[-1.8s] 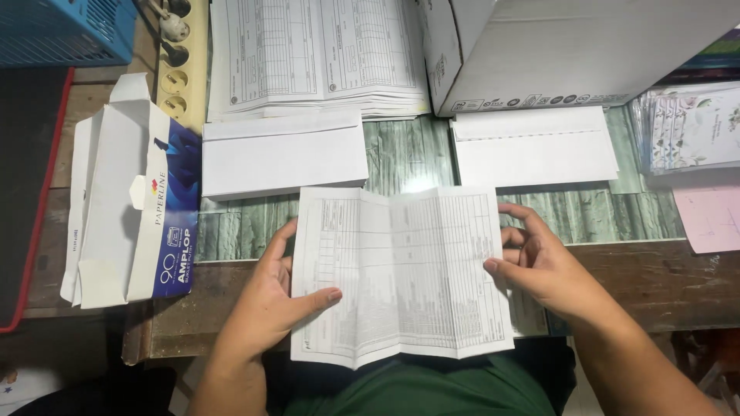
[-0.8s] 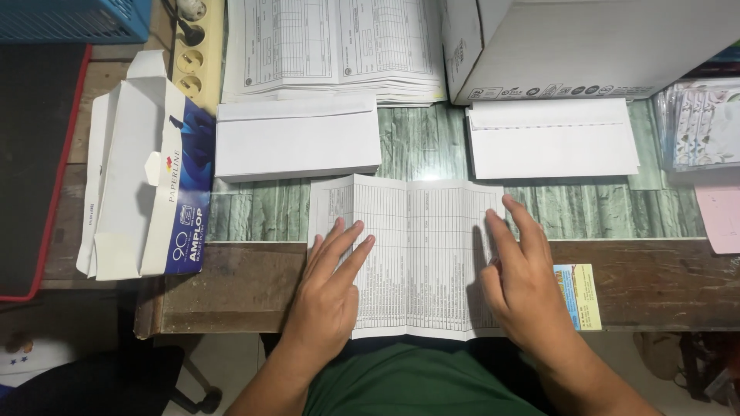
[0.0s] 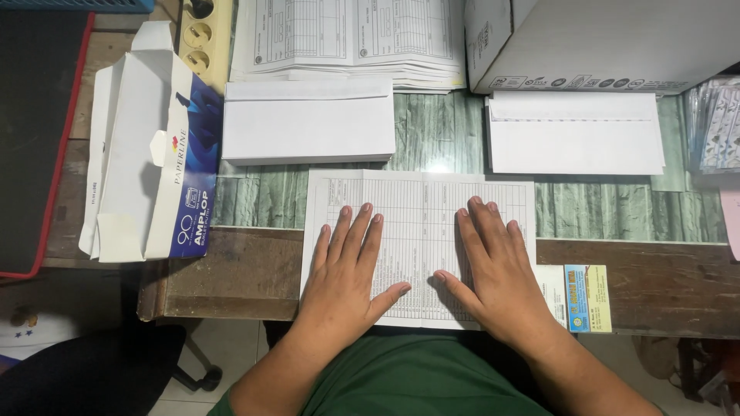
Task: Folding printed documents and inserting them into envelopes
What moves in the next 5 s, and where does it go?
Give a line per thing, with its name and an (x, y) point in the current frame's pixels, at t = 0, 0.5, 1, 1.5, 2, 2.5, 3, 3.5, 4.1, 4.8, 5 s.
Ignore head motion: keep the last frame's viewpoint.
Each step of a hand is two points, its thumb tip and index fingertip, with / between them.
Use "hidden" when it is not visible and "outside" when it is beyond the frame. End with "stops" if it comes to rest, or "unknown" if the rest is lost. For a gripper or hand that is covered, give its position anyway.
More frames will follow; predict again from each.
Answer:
left hand: (410, 286)/(379, 218) (410, 286)/(377, 218) (408, 286)/(371, 215) (406, 286)/(361, 213) (384, 304)/(335, 216) (425, 279)/(403, 190) (415, 273)/(393, 188) (417, 281)/(395, 194) (375, 281)/(342, 197) (386, 279)/(344, 208) (431, 309)/(410, 239)
right hand: (438, 276)/(459, 213) (436, 276)/(463, 211) (434, 279)/(466, 211) (442, 284)/(479, 213) (478, 286)/(502, 219) (418, 269)/(421, 196) (442, 264)/(456, 192) (443, 273)/(459, 200) (461, 266)/(485, 200) (483, 268)/(519, 203) (418, 298)/(435, 235)

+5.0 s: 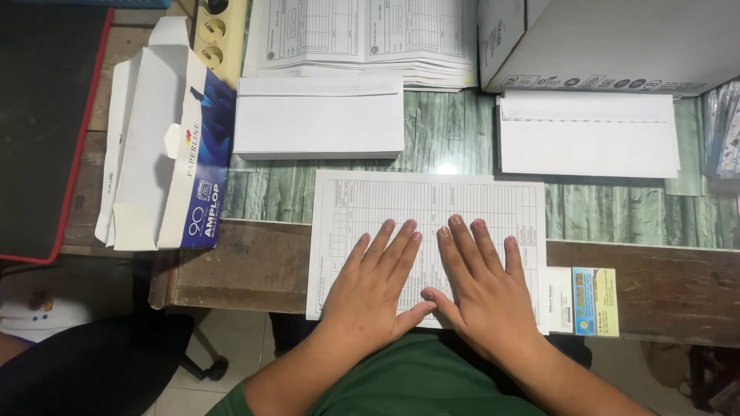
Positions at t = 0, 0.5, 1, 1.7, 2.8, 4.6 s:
creased printed table sheet: (428, 248) (429, 239) (427, 238) (427, 238) (421, 261) outside
left hand: (437, 304)/(418, 234) (435, 287)/(419, 218) (422, 295)/(398, 220) (401, 338)/(398, 258) (322, 301)/(336, 292) (307, 248)/(312, 193)
right hand: (424, 294)/(443, 231) (428, 275)/(445, 218) (439, 287)/(461, 222) (470, 325)/(480, 257) (554, 313)/(529, 304) outside

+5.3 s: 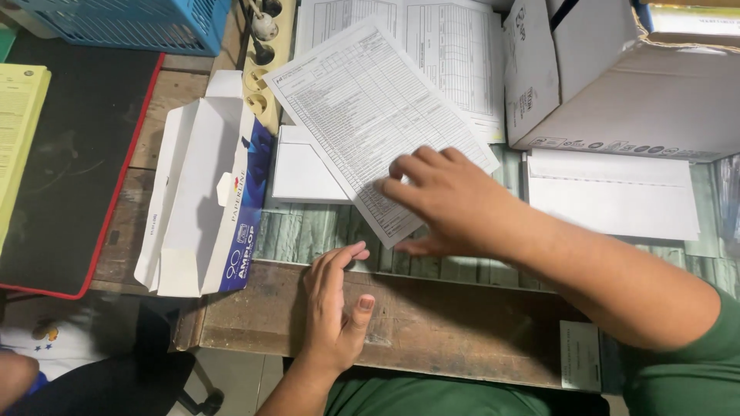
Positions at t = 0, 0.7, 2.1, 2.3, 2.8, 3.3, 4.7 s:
creased printed table sheet: (379, 125) (382, 109) (393, 56) (392, 57) (402, 61) stops
white envelope: (610, 194) (610, 194) (610, 194) (610, 194) (610, 194) (627, 204) (537, 233)
left hand: (365, 299)/(364, 248) (369, 301)/(371, 255) (381, 295)/(381, 264) (381, 294)/(383, 264) (388, 291)/(385, 267) (469, 324)/(474, 290) (449, 220)/(438, 178)
right hand: (400, 250)/(377, 184) (427, 188)/(430, 189) (493, 106)/(467, 83) (468, 115)/(445, 101) (533, 220)/(511, 171) (618, 241)/(602, 222) (544, 241)/(545, 225)

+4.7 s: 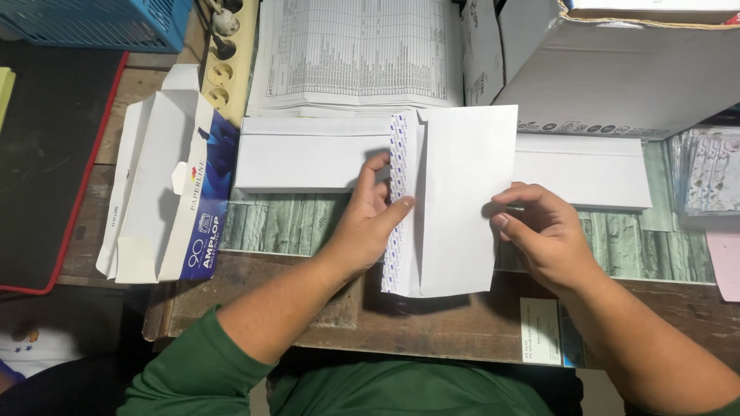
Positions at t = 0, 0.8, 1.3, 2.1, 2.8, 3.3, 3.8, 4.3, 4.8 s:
white envelope: (460, 201) (467, 195) (465, 196) (576, 195) (451, 236) (458, 230) (457, 262) (439, 266) (328, 153)
creased printed two-part form: hidden hidden hidden (420, 199) (509, 334) stops
left hand: (404, 202)/(394, 162) (427, 217)/(428, 205) (431, 222)/(420, 219) (401, 199)/(401, 169) (396, 186)/(421, 178) (422, 218)/(430, 191) (427, 242)/(442, 227) (386, 197)/(423, 207) (419, 278)/(431, 293)
right hand: (495, 218)/(495, 202) (501, 231)/(486, 209) (503, 236)/(480, 217) (638, 171)/(627, 148) (508, 240)/(487, 221) (506, 241)/(481, 218) (536, 232)/(523, 177) (509, 210)/(500, 198) (388, 120)/(386, 106)

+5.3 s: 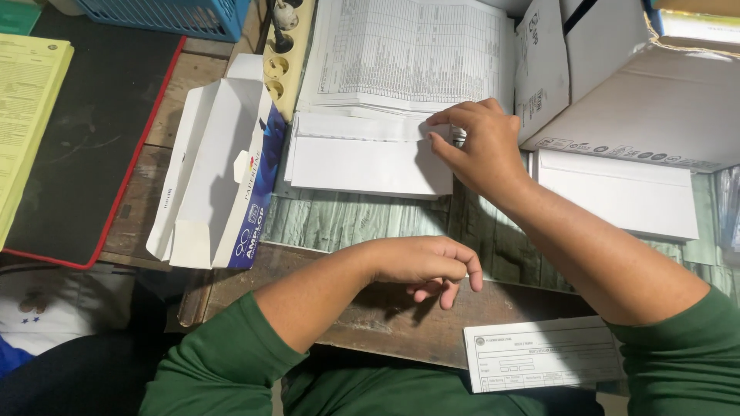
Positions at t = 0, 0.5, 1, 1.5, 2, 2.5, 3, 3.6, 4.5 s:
creased printed two-part form: (543, 355) (543, 355) (537, 323) (531, 317) (510, 311) (513, 272) (499, 301) (480, 305) (470, 293)
left hand: (457, 280)/(476, 291) (490, 346)/(499, 304) (473, 311)/(495, 286) (469, 298)/(510, 275) (485, 294)/(498, 265) (462, 213)/(468, 215) (381, 272)/(374, 236) (468, 325)/(470, 272) (458, 320)/(444, 254)
right hand: (430, 137)/(430, 127) (521, 244)/(505, 207) (598, 354)/(604, 279) (581, 342)/(578, 294) (557, 315)/(556, 279) (600, 326)/(618, 259) (601, 302)/(618, 257) (561, 302)/(579, 264) (481, 330)/(518, 265)

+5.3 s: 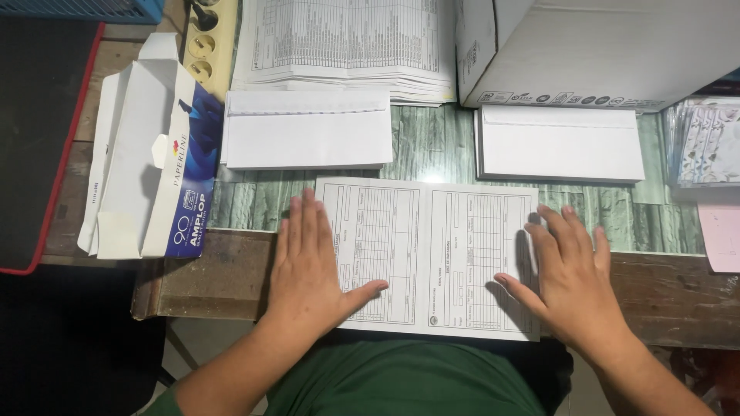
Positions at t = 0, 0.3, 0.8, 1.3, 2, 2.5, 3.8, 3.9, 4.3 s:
left hand: (390, 286)/(324, 200) (423, 293)/(410, 204) (385, 267)/(349, 199) (429, 292)/(415, 229) (405, 303)/(373, 225) (369, 294)/(298, 223) (321, 290)/(330, 257) (322, 287)/(329, 251) (307, 283)/(312, 267)
right hand: (498, 282)/(526, 227) (444, 274)/(454, 202) (475, 261)/(488, 207) (430, 280)/(426, 234) (427, 290)/(436, 232) (501, 294)/(535, 225) (541, 296)/(536, 279) (542, 295)/(536, 276) (568, 301)/(550, 296)

